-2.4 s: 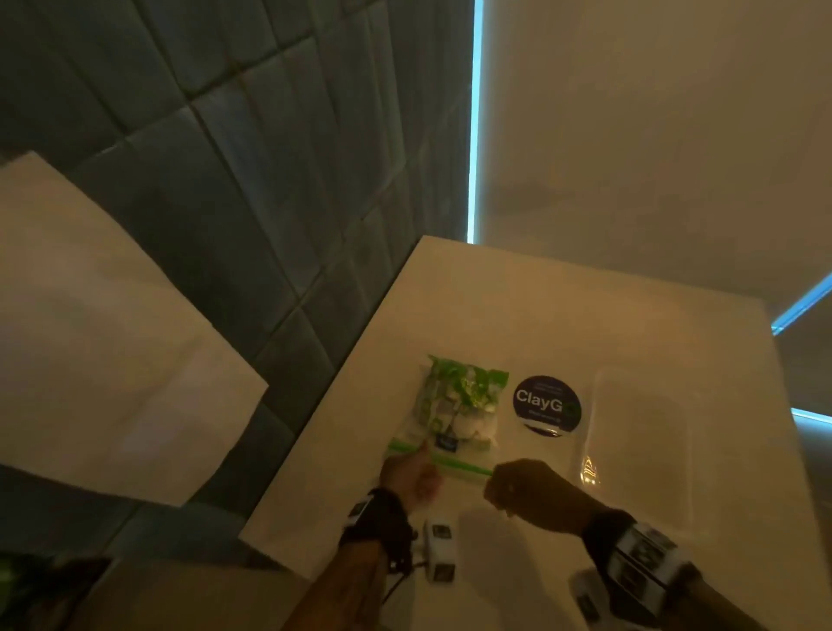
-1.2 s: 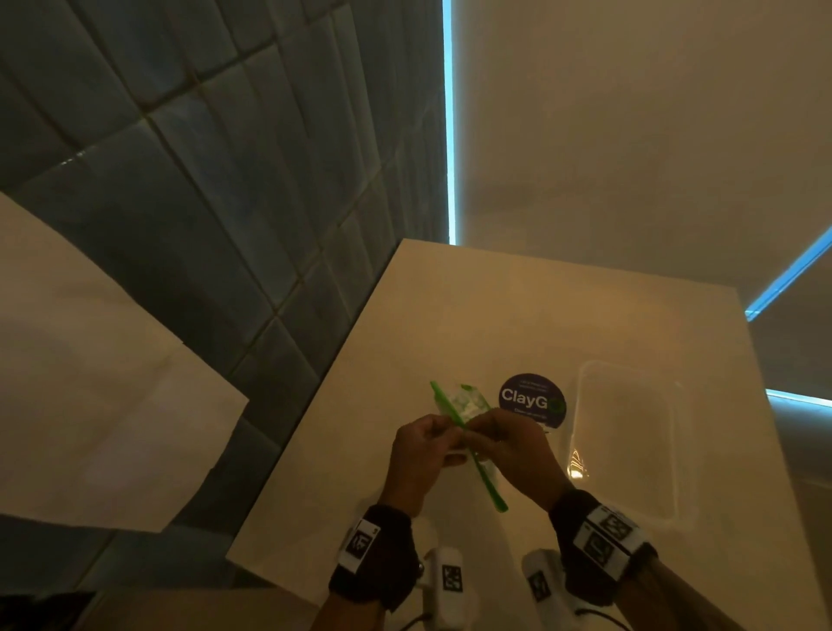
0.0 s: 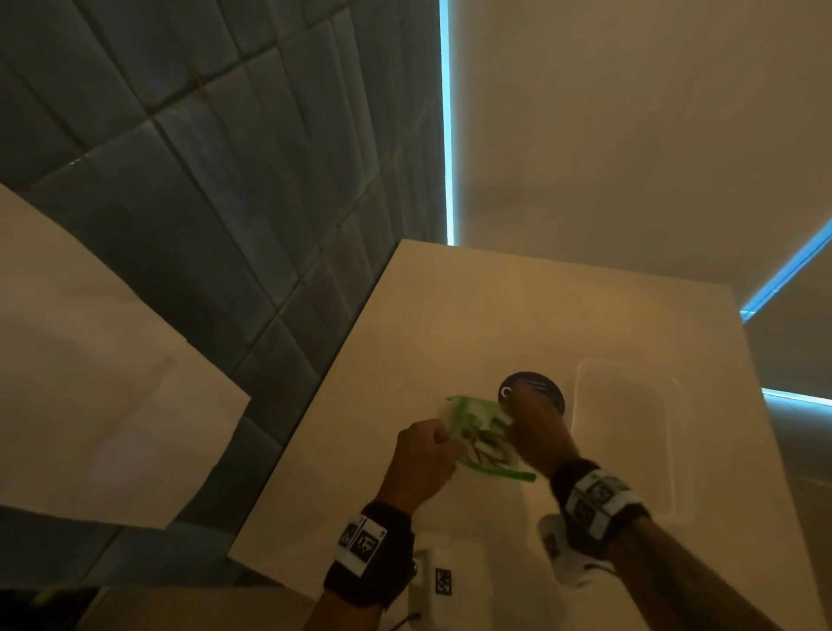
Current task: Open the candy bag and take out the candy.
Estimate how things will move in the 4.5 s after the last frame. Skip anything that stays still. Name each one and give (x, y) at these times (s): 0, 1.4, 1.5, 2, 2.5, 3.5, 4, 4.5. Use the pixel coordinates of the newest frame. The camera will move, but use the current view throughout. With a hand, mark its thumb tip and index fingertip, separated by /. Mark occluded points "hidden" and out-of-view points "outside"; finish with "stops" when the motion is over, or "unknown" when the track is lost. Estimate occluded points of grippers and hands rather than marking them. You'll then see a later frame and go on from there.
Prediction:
green and clear zip candy bag: (481, 437) (471, 415) (473, 404) (483, 418) (474, 419) (479, 416) stops
left hand: (462, 445)/(447, 456) (496, 442)/(495, 401) (499, 431)/(495, 390) (493, 462)/(494, 427) (495, 460)/(487, 459) (489, 454)/(498, 429) (496, 445)/(501, 428) (516, 446)/(514, 448)
right hand: (500, 421)/(501, 408) (515, 403)/(494, 401) (518, 404)/(492, 396) (522, 427)/(518, 427) (518, 431)/(528, 420) (518, 453)/(513, 447) (529, 442)/(524, 440) (524, 448)/(518, 447)

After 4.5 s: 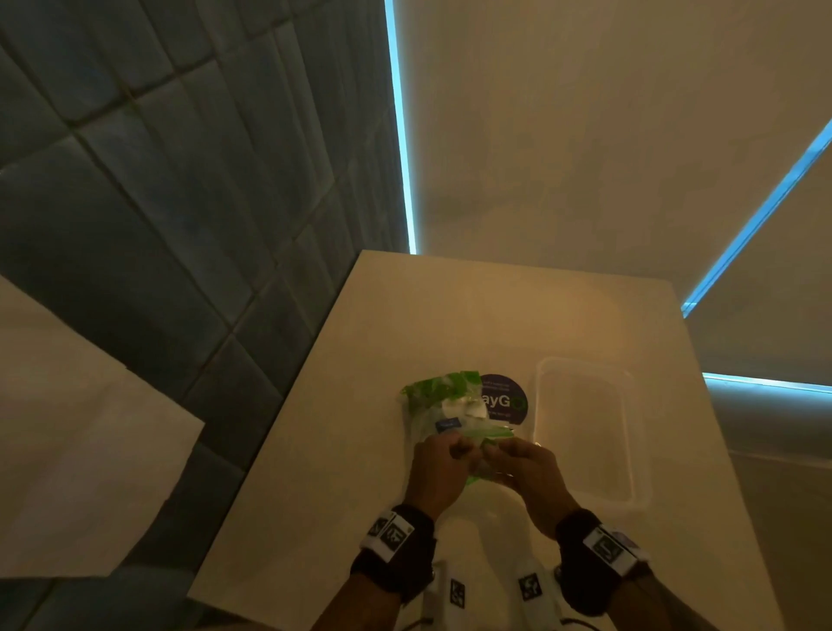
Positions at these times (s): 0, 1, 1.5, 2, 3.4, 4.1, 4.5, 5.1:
green and white wrapped candies: hidden (492, 481) (483, 457) (487, 455) (501, 463) (490, 466) (481, 445) (489, 430)
left hand: (481, 450)/(479, 452) (450, 470)/(441, 478) (467, 439)/(473, 442) (475, 447)/(480, 436) (457, 458)/(465, 444) (469, 448)/(464, 445) (472, 438)/(471, 430) (487, 436)/(479, 428)
right hand: (489, 451)/(483, 450) (492, 472)/(491, 475) (493, 453)/(485, 456) (491, 449)/(495, 452) (504, 453)/(503, 457) (492, 455)/(491, 458) (487, 437)/(482, 430) (494, 422)/(491, 422)

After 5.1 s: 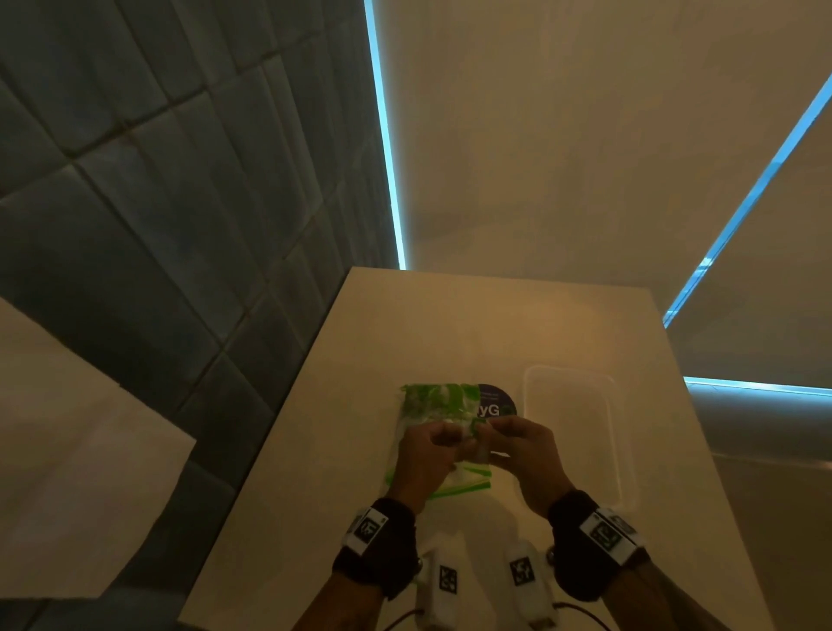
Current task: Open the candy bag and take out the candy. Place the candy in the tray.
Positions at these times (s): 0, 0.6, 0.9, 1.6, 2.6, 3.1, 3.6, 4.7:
green and white wrapped candies: (477, 437) (487, 417) (544, 382) (538, 381) stops
left hand: (475, 443)/(468, 436) (480, 426)/(473, 415) (455, 487)/(453, 503) (457, 475)/(470, 466) (468, 443)/(466, 449) (479, 450)/(467, 426) (465, 442)/(472, 443) (462, 449)/(466, 448)
right hand: (481, 429)/(478, 429) (488, 431)/(484, 427) (544, 394)/(548, 388) (541, 387)/(545, 385) (471, 445)/(473, 427) (489, 421)/(484, 427) (490, 424)/(486, 417) (476, 458)/(487, 457)

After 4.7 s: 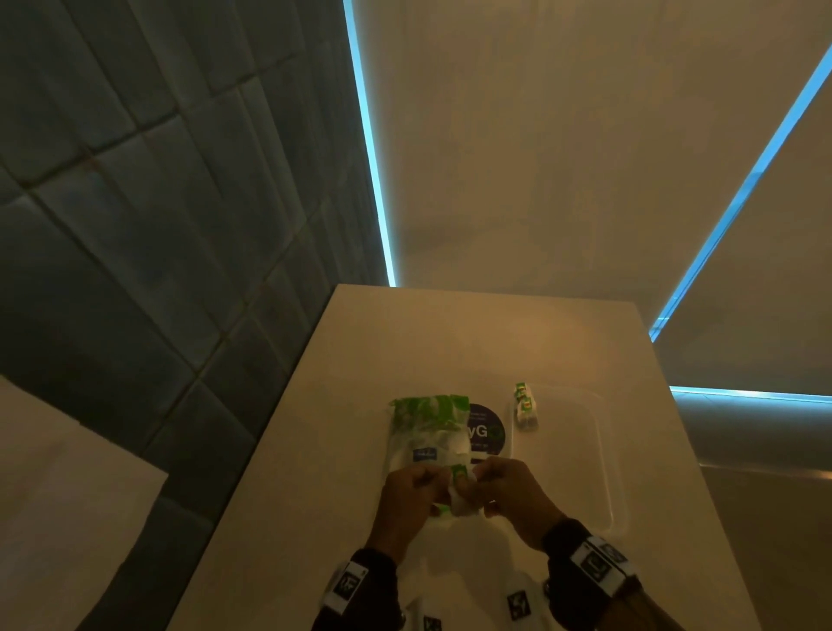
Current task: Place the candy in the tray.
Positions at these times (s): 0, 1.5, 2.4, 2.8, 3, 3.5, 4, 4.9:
green and white wrapped candies: (460, 487) (494, 479) (469, 507) (472, 509) (471, 506) (460, 494) (454, 484) (541, 420)
left hand: (447, 477)/(451, 475) (438, 492)/(434, 472) (430, 522)/(440, 484) (422, 509)/(428, 509) (433, 488)/(428, 494) (448, 489)/(454, 488) (452, 479)/(451, 475) (431, 535)/(433, 527)
right hand: (461, 487)/(473, 485) (494, 470)/(494, 475) (464, 498)/(467, 503) (469, 498)/(470, 503) (473, 499)/(474, 505) (464, 487)/(467, 490) (465, 491)/(460, 490) (533, 431)/(542, 430)

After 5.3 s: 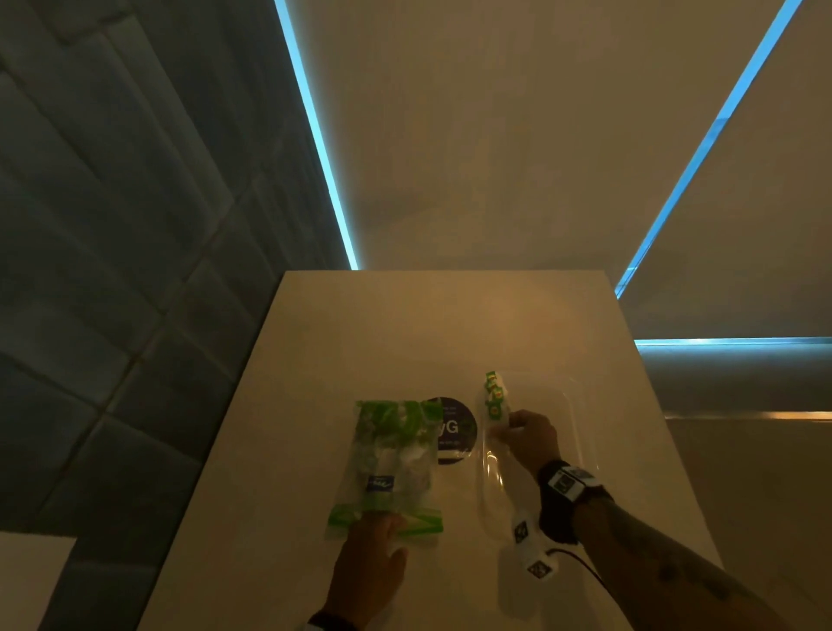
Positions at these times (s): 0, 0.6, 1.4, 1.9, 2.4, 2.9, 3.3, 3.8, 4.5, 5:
green and clear zip candy bag: (391, 466) (391, 466) (391, 466) (396, 453) (398, 461) (392, 467) (391, 474) (385, 483) (384, 491) (384, 491)
green and white wrapped candies: hidden hidden hidden hidden hidden hidden hidden hidden (432, 514) (443, 531)
left hand: (405, 551)/(407, 522) (405, 547)/(409, 520) (398, 537)/(394, 523) (408, 490)/(405, 471) (416, 490)/(415, 474) (408, 492)/(413, 507) (405, 506)/(406, 496) (406, 519)/(409, 524) (403, 550)/(406, 540) (387, 549)/(398, 508)
right hand: (490, 432)/(499, 428) (487, 429)/(497, 415) (490, 432)/(503, 412) (438, 481)/(436, 474) (446, 475)/(443, 480) (419, 515)/(427, 495) (426, 515)/(435, 516) (427, 523)/(427, 518) (432, 509)/(434, 516) (441, 520)/(439, 526)

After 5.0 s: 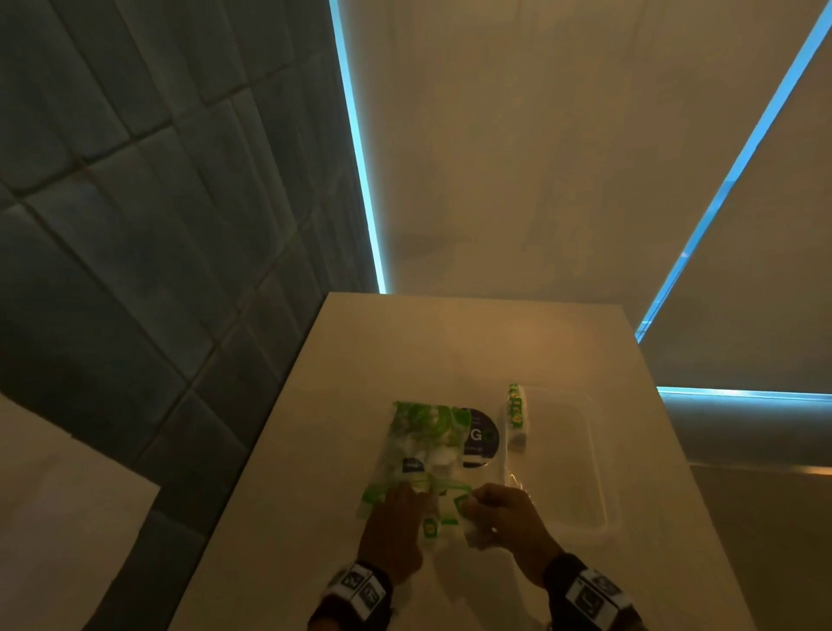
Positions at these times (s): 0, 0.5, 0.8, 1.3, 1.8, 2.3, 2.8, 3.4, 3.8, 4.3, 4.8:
green and white wrapped candies: (468, 514) (472, 510) (458, 497) (454, 500) (456, 483) (457, 482) (466, 492) (464, 504) (450, 512) (448, 506) (448, 502)
left hand: (414, 534)/(425, 500) (442, 493)/(429, 506) (444, 487)/(441, 497) (446, 485)/(451, 482) (442, 476)/(444, 472) (426, 481)/(428, 489) (431, 512)/(433, 496) (431, 500)/(429, 501) (438, 517)/(436, 512) (435, 510)/(441, 499) (441, 502)/(445, 502)
right hand: (467, 503)/(465, 510) (473, 501)/(472, 507) (454, 494)/(459, 497) (456, 499)/(454, 501) (458, 475)/(459, 480) (461, 472)/(459, 479) (468, 482)/(466, 488) (468, 495)/(466, 502) (453, 504)/(453, 509) (449, 494)/(447, 500) (452, 491)/(446, 498)

